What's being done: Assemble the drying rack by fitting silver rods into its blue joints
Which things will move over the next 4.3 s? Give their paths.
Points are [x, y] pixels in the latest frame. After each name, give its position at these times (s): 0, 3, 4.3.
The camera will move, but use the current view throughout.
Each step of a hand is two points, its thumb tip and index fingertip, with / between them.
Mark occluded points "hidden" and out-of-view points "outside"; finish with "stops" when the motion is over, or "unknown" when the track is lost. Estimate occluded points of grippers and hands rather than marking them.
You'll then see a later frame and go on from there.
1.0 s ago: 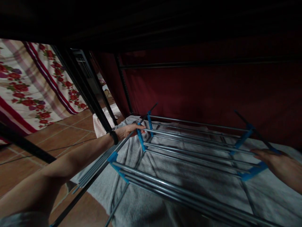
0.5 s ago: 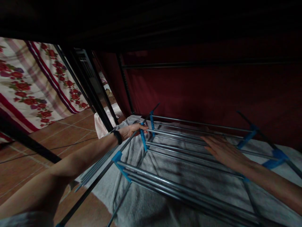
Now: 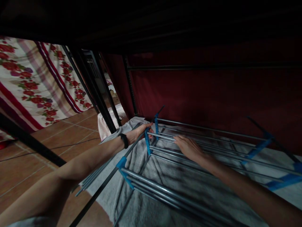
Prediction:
left hand: [154, 124]/[153, 131] [149, 124]/[151, 131] [153, 150]/[152, 148]
right hand: [176, 142]/[174, 143] [290, 157]/[282, 152] [161, 149]/[161, 150]

